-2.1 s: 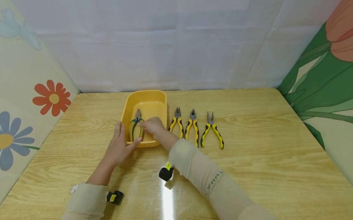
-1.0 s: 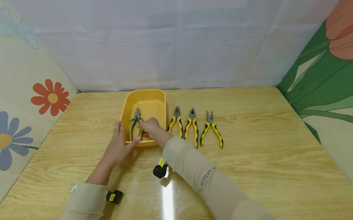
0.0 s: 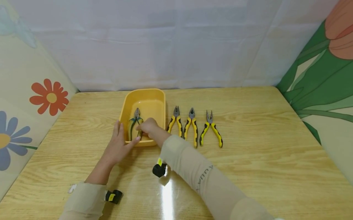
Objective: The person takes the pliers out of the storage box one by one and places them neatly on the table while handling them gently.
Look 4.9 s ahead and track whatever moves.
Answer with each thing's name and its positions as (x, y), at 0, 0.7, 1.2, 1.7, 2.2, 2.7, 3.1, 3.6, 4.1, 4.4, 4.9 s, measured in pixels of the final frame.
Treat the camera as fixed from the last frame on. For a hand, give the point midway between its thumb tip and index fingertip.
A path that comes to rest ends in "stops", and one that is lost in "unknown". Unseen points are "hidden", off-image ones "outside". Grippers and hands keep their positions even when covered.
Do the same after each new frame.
green and yellow handled pliers: (136, 120) (135, 120) (135, 120) (135, 120) (135, 121) (136, 121) (138, 119) (139, 115) (137, 113) (139, 113) (142, 111)

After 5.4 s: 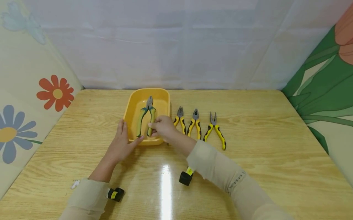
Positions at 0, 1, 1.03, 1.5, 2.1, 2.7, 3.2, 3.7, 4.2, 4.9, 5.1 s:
green and yellow handled pliers: (148, 111) (152, 115) (153, 115) (158, 117) (161, 119) (167, 119) (172, 119) (178, 118) (183, 119) (189, 120) (190, 121)
right hand: (150, 125) (157, 130) (157, 130) (162, 132) (167, 134) (172, 136) (177, 136) (183, 134) (188, 134) (195, 137) (196, 137)

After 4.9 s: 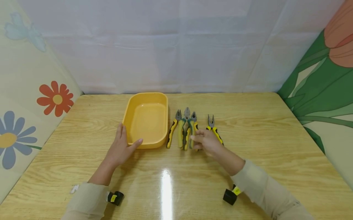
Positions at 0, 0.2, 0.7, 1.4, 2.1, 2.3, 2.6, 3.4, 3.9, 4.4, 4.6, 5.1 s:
green and yellow handled pliers: (186, 123) (187, 123) (191, 124) (196, 125) (203, 125) (204, 126) (206, 125) (213, 125) (215, 125) (218, 125) (219, 126) (223, 126)
right hand: (193, 139) (194, 139) (197, 140) (203, 140) (210, 141) (211, 141) (213, 140) (219, 139) (222, 139) (226, 139) (227, 139) (231, 139)

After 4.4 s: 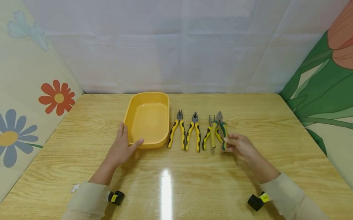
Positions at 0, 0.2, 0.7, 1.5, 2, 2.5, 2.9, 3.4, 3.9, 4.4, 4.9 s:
green and yellow handled pliers: (220, 125) (221, 126) (225, 127) (229, 126) (231, 127) (233, 128) stops
right hand: (227, 140) (229, 140) (233, 140) (237, 139) (239, 139) (241, 141) (241, 141) (241, 142) (241, 141) (241, 143) (242, 144)

